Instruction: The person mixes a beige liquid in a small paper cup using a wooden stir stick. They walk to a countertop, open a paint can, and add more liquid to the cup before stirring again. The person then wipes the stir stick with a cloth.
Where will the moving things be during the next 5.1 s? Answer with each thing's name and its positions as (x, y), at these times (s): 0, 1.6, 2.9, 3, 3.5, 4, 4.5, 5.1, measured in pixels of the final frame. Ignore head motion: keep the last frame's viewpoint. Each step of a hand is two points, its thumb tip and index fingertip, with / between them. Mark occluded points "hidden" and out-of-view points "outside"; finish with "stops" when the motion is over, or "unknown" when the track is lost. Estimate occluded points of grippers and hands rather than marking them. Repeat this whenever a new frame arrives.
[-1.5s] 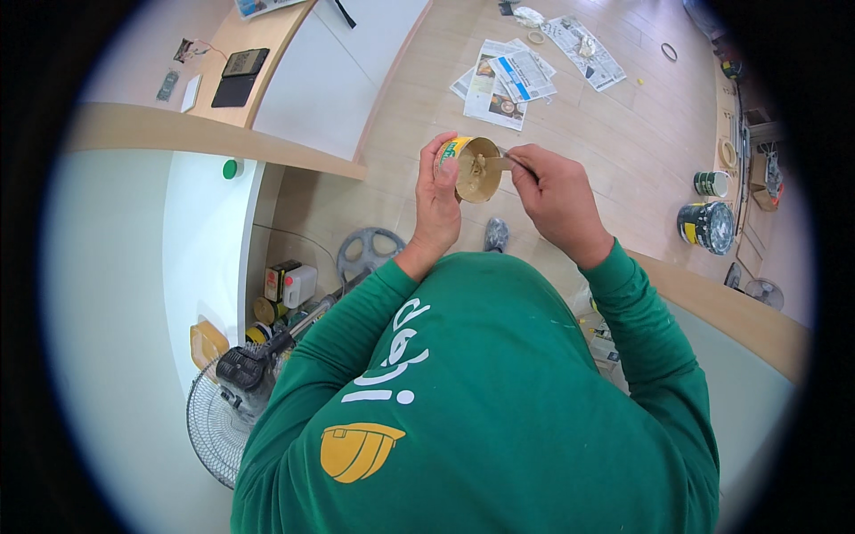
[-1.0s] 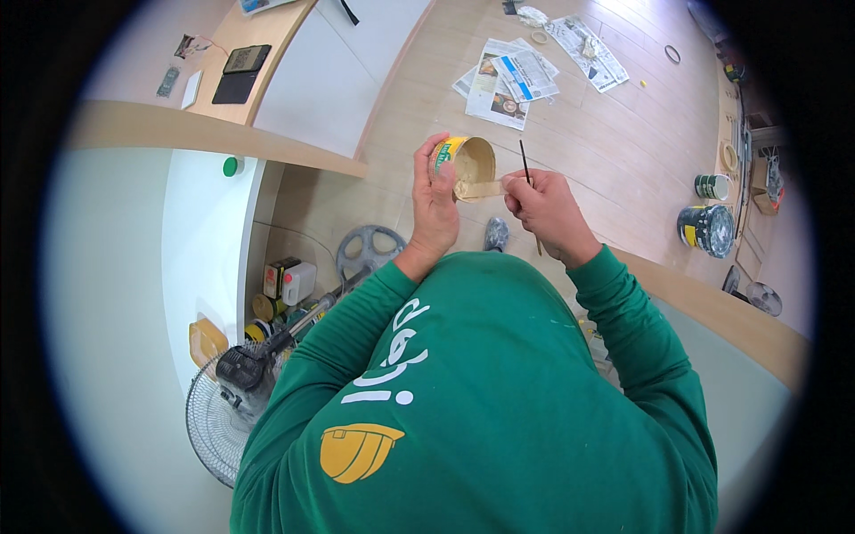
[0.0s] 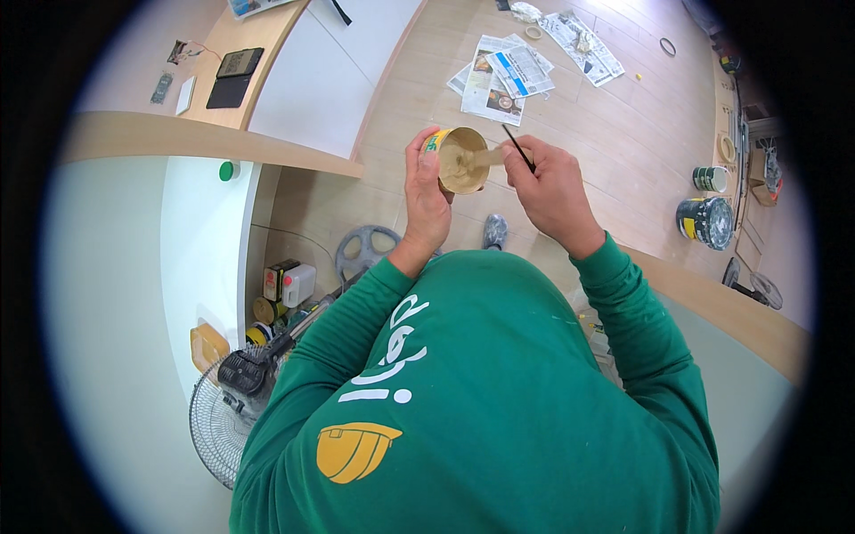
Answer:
flat wooden stir stick: (486, 158) (464, 170) (470, 172) (477, 166) (468, 183) (465, 189) (480, 166) (475, 188)
thin black paintbrush: (529, 163) (484, 208) (507, 221) (513, 205) (502, 217) (495, 214) (523, 173) (513, 190)
left hand: (423, 150)/(437, 128) (422, 146)/(430, 129) (415, 142)/(449, 129) (415, 142)/(449, 131) (423, 146)/(454, 138) (425, 151)/(453, 145) (431, 146)/(462, 141) (430, 155)/(448, 141)
right hand: (503, 156)/(503, 162) (479, 206)/(471, 183) (496, 212)/(485, 188) (500, 202)/(490, 179) (496, 216)/(488, 202) (490, 210)/(484, 197) (509, 170)/(506, 163) (488, 180)/(490, 185)

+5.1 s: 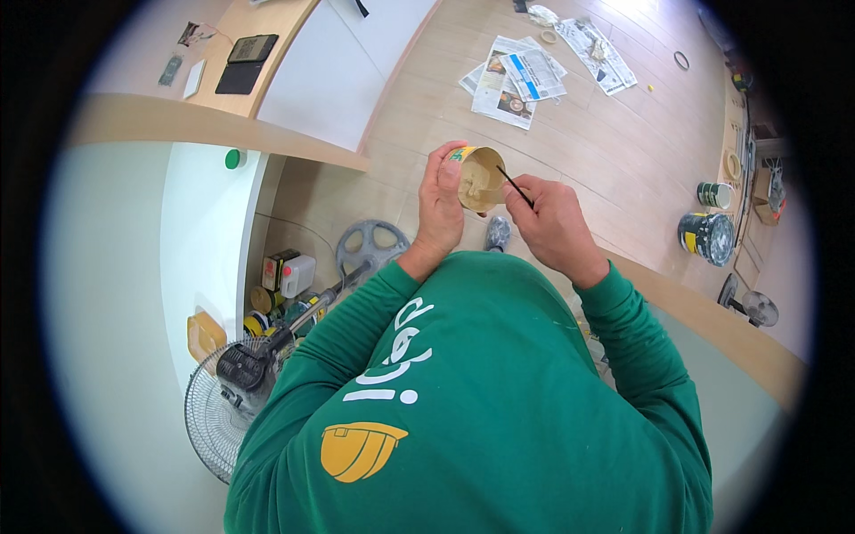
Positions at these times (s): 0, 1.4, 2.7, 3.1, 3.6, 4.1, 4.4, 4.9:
small yellow paper cup: (477, 178) (364, 170) (431, 431) (440, 474) (452, 495) outside outside outside
flat wooden stir stick: (492, 196) (370, 151) (439, 440) (441, 470) (442, 491) outside outside outside
thin black paintbrush: (529, 202) (408, 153) (434, 419) (427, 472) (394, 481) (413, 505) (419, 522) outside
left hand: (449, 159)/(466, 146) (348, 184)/(331, 158) (421, 448)/(405, 420) (440, 486)/(420, 470) (462, 501)/(439, 491) outside/(457, 527) outside outside
right hand: (506, 190)/(506, 194) (397, 157)/(399, 153) (437, 433)/(436, 416) (433, 480)/(430, 468) (403, 491)/(401, 479) (397, 513)/(412, 512) (403, 530)/(417, 528) outside

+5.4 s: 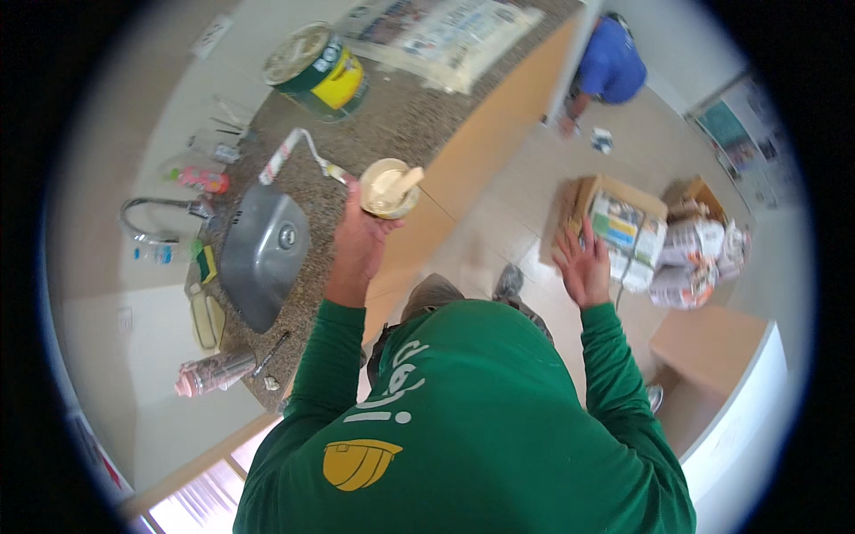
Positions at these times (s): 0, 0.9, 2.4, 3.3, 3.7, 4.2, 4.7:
small yellow paper cup: (389, 188) (406, 130) (395, 122) stops
flat wooden stir stick: (403, 184) (413, 134) (395, 127) stops
thin black paintbrush: (583, 236) (580, 135) (539, 120) (527, 135) (526, 137) (524, 141) (524, 144)
black paintbrush with wide gold ferrule: hidden hidden hidden (245, 110) (240, 124) (220, 130) (222, 131)
pale wooden-handled paintbrush: (235, 105) (235, 105) (235, 105) (235, 105) (230, 118) (209, 125) (210, 126)
short thin black paintbrush: hidden hidden hidden hidden (244, 127) (224, 133) (225, 133)
left hand: (347, 183)/(382, 174) (385, 113)/(392, 126) (317, 55)/(308, 56) (249, 110)/(241, 122) (252, 117)/(249, 134) (229, 118)/(227, 136) (230, 118)/(227, 140)
right hand: (601, 235)/(583, 217) (619, 152)/(599, 136) (553, 132)/(548, 128) (550, 147)/(545, 147) (545, 145)/(543, 147) (540, 148)/(537, 151) (542, 152)/(538, 154)

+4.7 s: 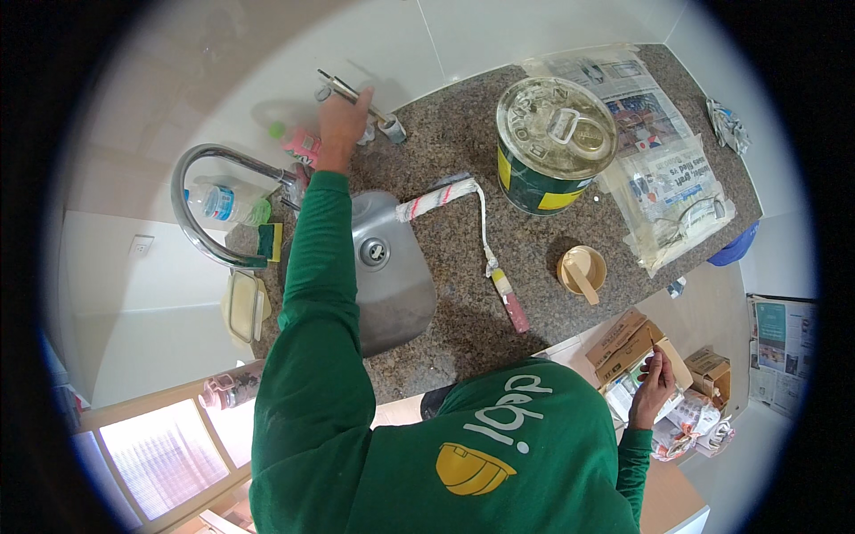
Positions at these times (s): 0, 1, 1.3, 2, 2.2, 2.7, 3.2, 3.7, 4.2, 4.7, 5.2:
thin black paintbrush: (655, 347) (655, 349) (663, 346) (697, 172) (690, 182) stops
black paintbrush with wide gold ferrule: (353, 96) (390, 170) (511, 124) (726, 168) (714, 145) (734, 150) (725, 180) (729, 193) stops
pale wooden-handled paintbrush: (349, 92) (386, 184) (533, 176) (717, 180) (707, 161) (709, 162) (682, 211) (651, 197) (649, 179) (711, 179) (701, 199)
short thin black paintbrush: (355, 101) (382, 189) (466, 194) (691, 181) (681, 166) (695, 159) (684, 203) (684, 222) stops
crumpled newspaper wad: (727, 125) (727, 125) (727, 125) (727, 125) (727, 125) (705, 121) (729, 175) (733, 198) (726, 191) (705, 175) (703, 176)
left hand: (373, 89)/(354, 111) (399, 164)/(397, 153) (469, 154)/(467, 133) (671, 165)/(675, 153) (655, 156)/(653, 143) (666, 164)/(659, 152) (656, 201)/(672, 183) (632, 211)/(624, 207) (634, 184)/(621, 181) (692, 198)/(685, 190) (688, 209)/(684, 203)
right hand: (659, 356)/(653, 348) (656, 354)/(651, 345) (660, 349)/(653, 340) (687, 206)/(686, 175) (699, 182)/(699, 152) (702, 124)/(707, 102) (743, 174)/(734, 158) (748, 198)/(740, 182) (740, 192)/(732, 171) (713, 181)/(701, 147) (706, 193)/(699, 169)

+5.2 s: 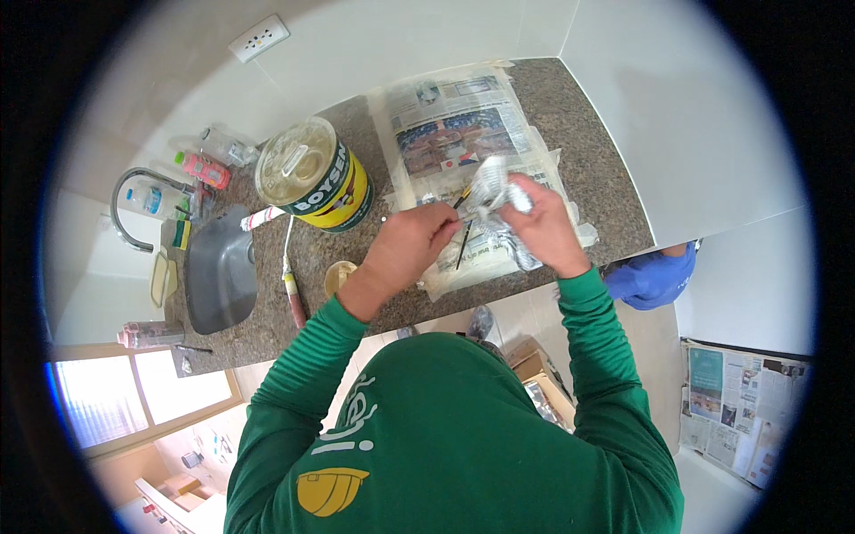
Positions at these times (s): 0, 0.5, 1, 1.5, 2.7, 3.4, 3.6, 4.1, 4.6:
black paintbrush with wide gold ferrule: (460, 200) (460, 200) (460, 200) (457, 197) (481, 205) (443, 239) (438, 243) (423, 232) (416, 249)
pale wooden-handled paintbrush: (469, 216) (472, 219) (427, 217) stops
crumpled newspaper wad: (496, 191) (493, 211) (551, 209) (557, 235) (510, 196) (497, 223) (493, 234) (500, 223) (467, 228)
left hand: (455, 229)/(452, 222) (448, 233)/(449, 230) (433, 189)/(428, 187) (450, 206)/(440, 207) (470, 218)/(462, 209) (449, 239)/(443, 227) (444, 244)/(439, 232) (428, 244)/(430, 248) (433, 246)/(439, 256)
right hand: (501, 211)/(495, 184) (500, 207)/(503, 174) (558, 197)/(555, 181) (567, 224)/(565, 211) (515, 181)/(508, 176) (509, 201)/(495, 200) (499, 206)/(487, 206) (501, 213)/(495, 206) (481, 198)/(466, 203)

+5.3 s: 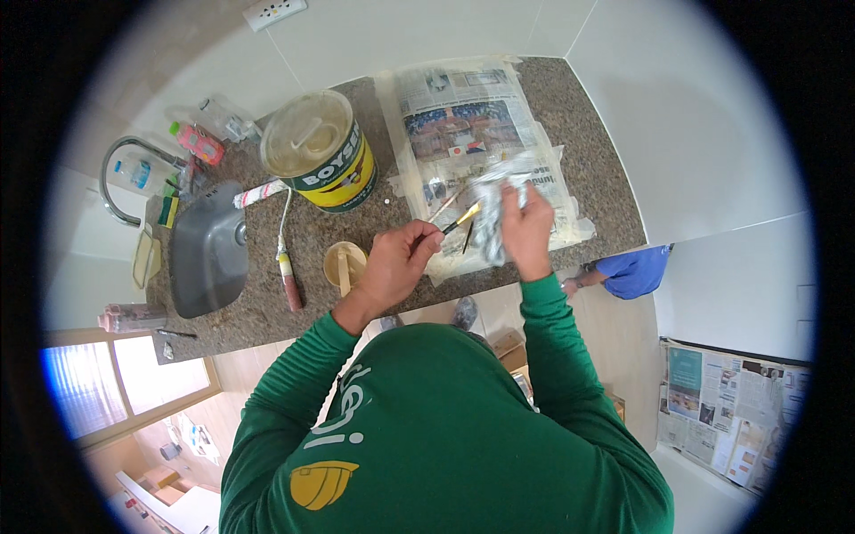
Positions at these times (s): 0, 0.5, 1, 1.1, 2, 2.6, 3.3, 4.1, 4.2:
black paintbrush with wide gold ferrule: (454, 224) (455, 233) (446, 235) (440, 235) (440, 224) (474, 232) (489, 225) (494, 227) (494, 232)
crumpled newspaper wad: (500, 207) (489, 179) (502, 171) (469, 180) (529, 198) (503, 204) (526, 205) (527, 216) (523, 217)
left hand: (437, 241)/(434, 241) (439, 246)/(438, 247) (427, 248)/(423, 251) (427, 247)/(425, 249) (424, 242)/(424, 244) (458, 241)/(453, 241) (474, 235)/(465, 236) (466, 254)/(473, 242) (464, 256)/(471, 245)
right hand: (505, 186)/(509, 190) (493, 177)/(501, 172) (500, 178)/(509, 169) (479, 190)/(489, 176) (556, 179)/(542, 165) (529, 186)/(523, 181) (552, 194)/(546, 184) (554, 199)/(531, 187) (550, 200)/(529, 188)

